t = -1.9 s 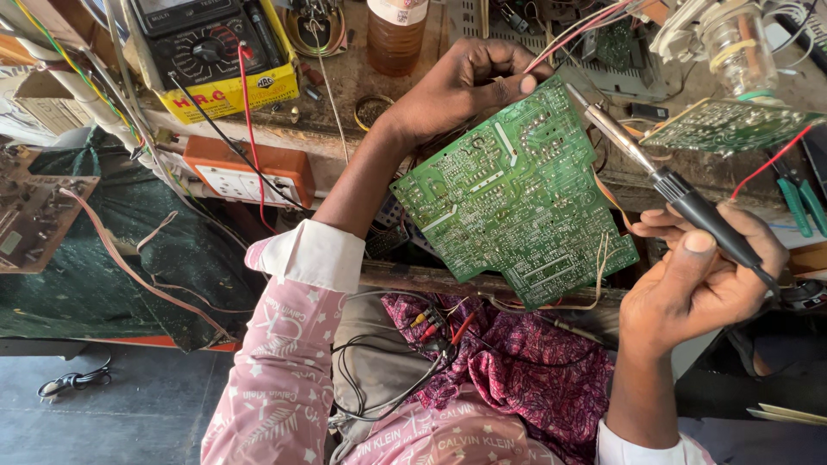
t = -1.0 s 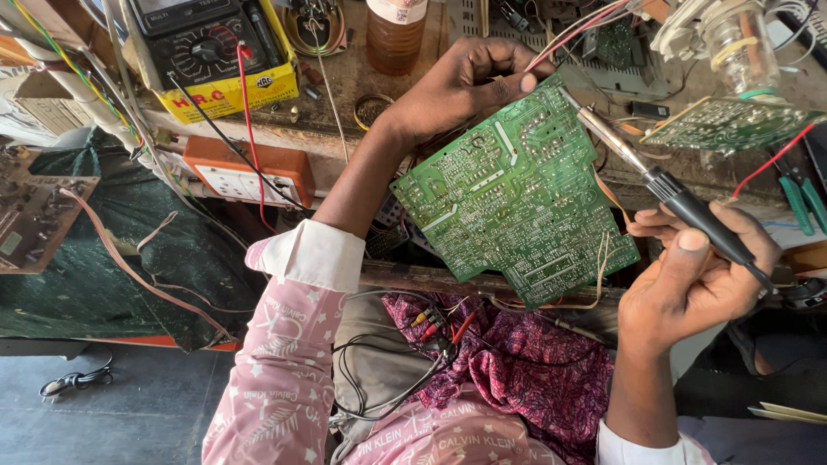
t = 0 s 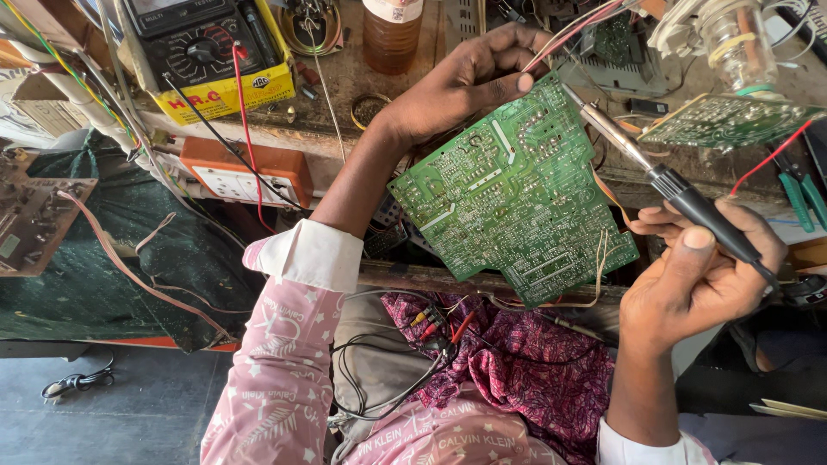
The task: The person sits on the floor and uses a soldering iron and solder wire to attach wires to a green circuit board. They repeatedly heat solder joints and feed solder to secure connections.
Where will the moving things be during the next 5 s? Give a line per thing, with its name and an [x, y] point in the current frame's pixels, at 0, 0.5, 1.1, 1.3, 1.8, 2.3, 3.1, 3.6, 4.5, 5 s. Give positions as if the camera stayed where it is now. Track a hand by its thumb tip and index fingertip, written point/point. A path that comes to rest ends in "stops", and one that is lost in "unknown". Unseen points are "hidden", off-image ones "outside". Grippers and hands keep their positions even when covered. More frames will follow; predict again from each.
black-handled soldering iron: [671, 183] [668, 188] [666, 189] [667, 189] [668, 187] [664, 190] [659, 194] [654, 194] [646, 189] [651, 186]
right hand: [700, 230]/[714, 212] [699, 233]/[716, 217] [700, 234]/[713, 218] [700, 235]/[713, 219] [700, 236]/[715, 219] [695, 235]/[708, 220] [688, 239]/[702, 221] [687, 237]/[701, 222] [677, 234]/[696, 216] [681, 233]/[702, 215]

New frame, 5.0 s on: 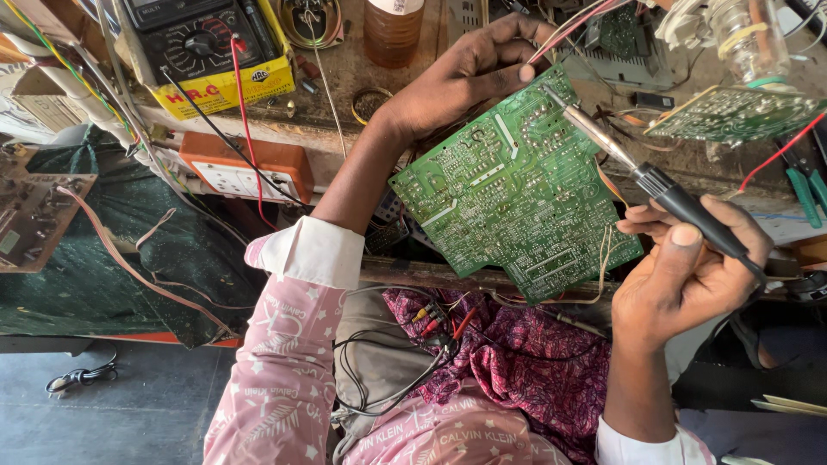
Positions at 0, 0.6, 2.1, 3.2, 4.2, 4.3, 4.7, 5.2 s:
left hand: [536, 78]/[556, 51] [535, 80]/[553, 52] [532, 79]/[540, 79] stops

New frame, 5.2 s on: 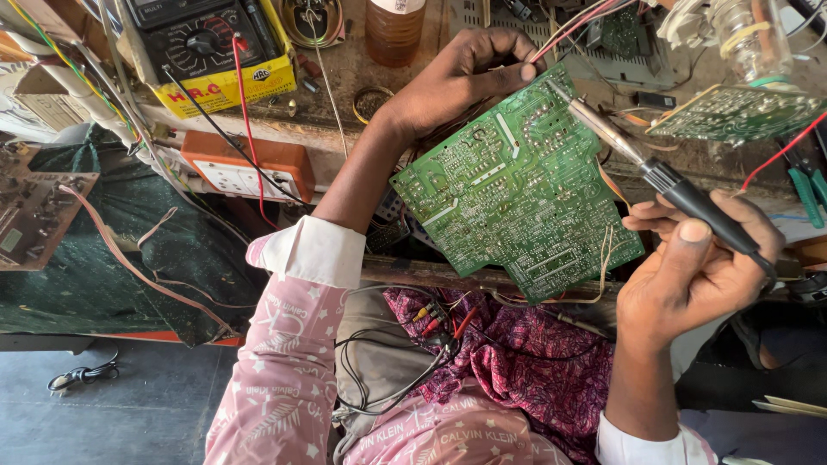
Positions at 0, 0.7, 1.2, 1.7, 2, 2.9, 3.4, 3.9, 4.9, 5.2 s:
black-handled soldering iron: [663, 177] [655, 177] [662, 177] [663, 176] [665, 178] [662, 182] [664, 181] [694, 204] [720, 270] [716, 283]
left hand: [534, 76]/[543, 76] [535, 75]/[543, 75] [534, 76]/[543, 76] [535, 74]/[544, 74] [533, 74]/[541, 75] [534, 73]/[542, 76] [532, 72]/[539, 76] [533, 72]/[539, 76] [515, 61]/[521, 73] [469, 39]/[464, 5]
right hand: [697, 224]/[717, 205] [689, 223]/[708, 204] [690, 221]/[710, 204] [697, 221]/[715, 205] [701, 227]/[718, 209] [694, 227]/[714, 211] [697, 225]/[716, 208] [735, 258]/[745, 242] [770, 351]/[742, 330] [766, 351]/[736, 338]

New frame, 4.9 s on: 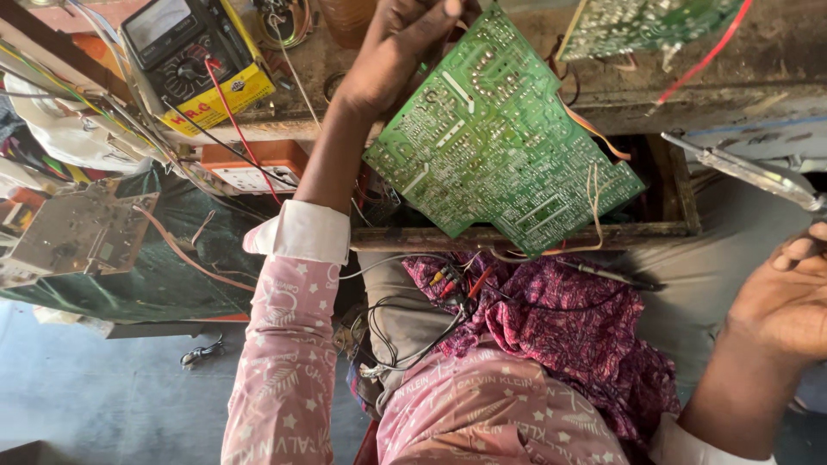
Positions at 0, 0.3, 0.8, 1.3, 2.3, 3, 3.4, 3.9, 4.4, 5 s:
black-handled soldering iron: [788, 190] [788, 207] [741, 238] [717, 243] [719, 245] [711, 241] [726, 242] [700, 242] [693, 240] [692, 248]
beige wire with socket block: [600, 235] [600, 235] [600, 235] [594, 226] [585, 227] [583, 240] [576, 239] stops
left hand: [453, 11]/[464, 21] [397, 3]/outside [582, 239]/[577, 237] [603, 227]/[588, 229] [596, 218]/[585, 222] [582, 218]/[568, 210] [572, 215]/[563, 194] stops
right hand: outside/[821, 258] outside/[817, 268] [800, 284]/[786, 268] [769, 286]/[778, 263] [770, 286]/[765, 262] [761, 285]/[777, 261] [773, 285]/[792, 264] [745, 279]/[760, 259] [735, 278]/[754, 261] [730, 285]/[754, 265]

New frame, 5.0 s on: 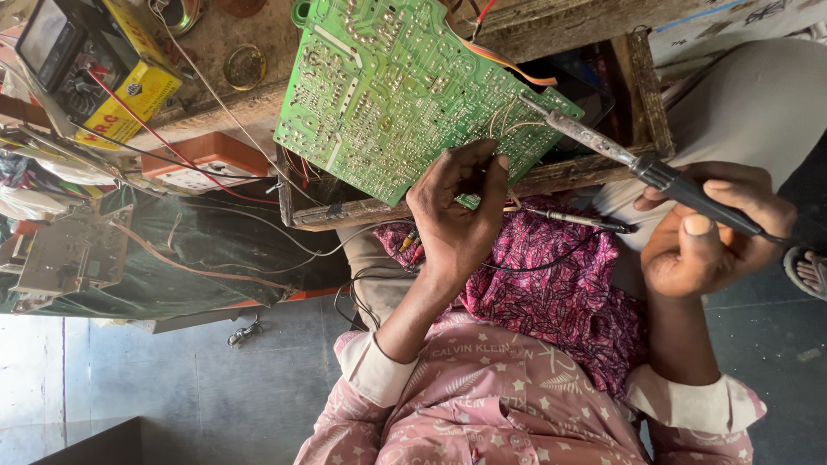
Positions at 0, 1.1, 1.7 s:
black-handled soldering iron: [654, 173] [663, 191] [642, 186]
right hand: [699, 211]/[728, 183] [703, 241]/[735, 213] [686, 229]/[716, 201]

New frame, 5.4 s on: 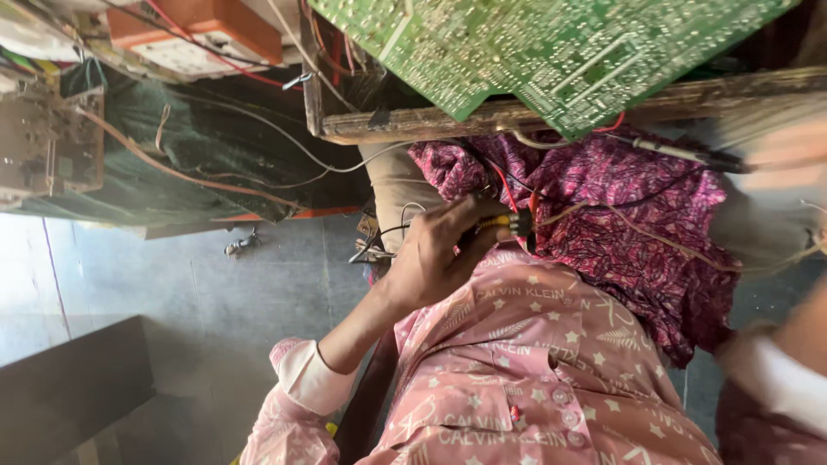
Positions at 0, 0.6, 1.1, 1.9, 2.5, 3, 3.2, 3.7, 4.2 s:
beige wire with socket block: [633, 226] [640, 247] [638, 247] [658, 250] outside outside outside outside outside
black AV cable with yellow and red plugs: [494, 222] [506, 248] [503, 252] [497, 247] [471, 220] [503, 212] [505, 207] stops
left hand: [500, 234]/[499, 212] [507, 266]/[510, 237] [509, 269]/[513, 246] [507, 257]/[507, 243] [476, 224]/[479, 209] [497, 222]/[502, 194] [498, 220]/[504, 192] [496, 216]/[501, 191] [495, 208]/[499, 184]
right hand: [662, 226]/[698, 162] [529, 259]/[524, 227] [531, 254]/[523, 233] [526, 251]/[519, 227] outside outside outside outside outside

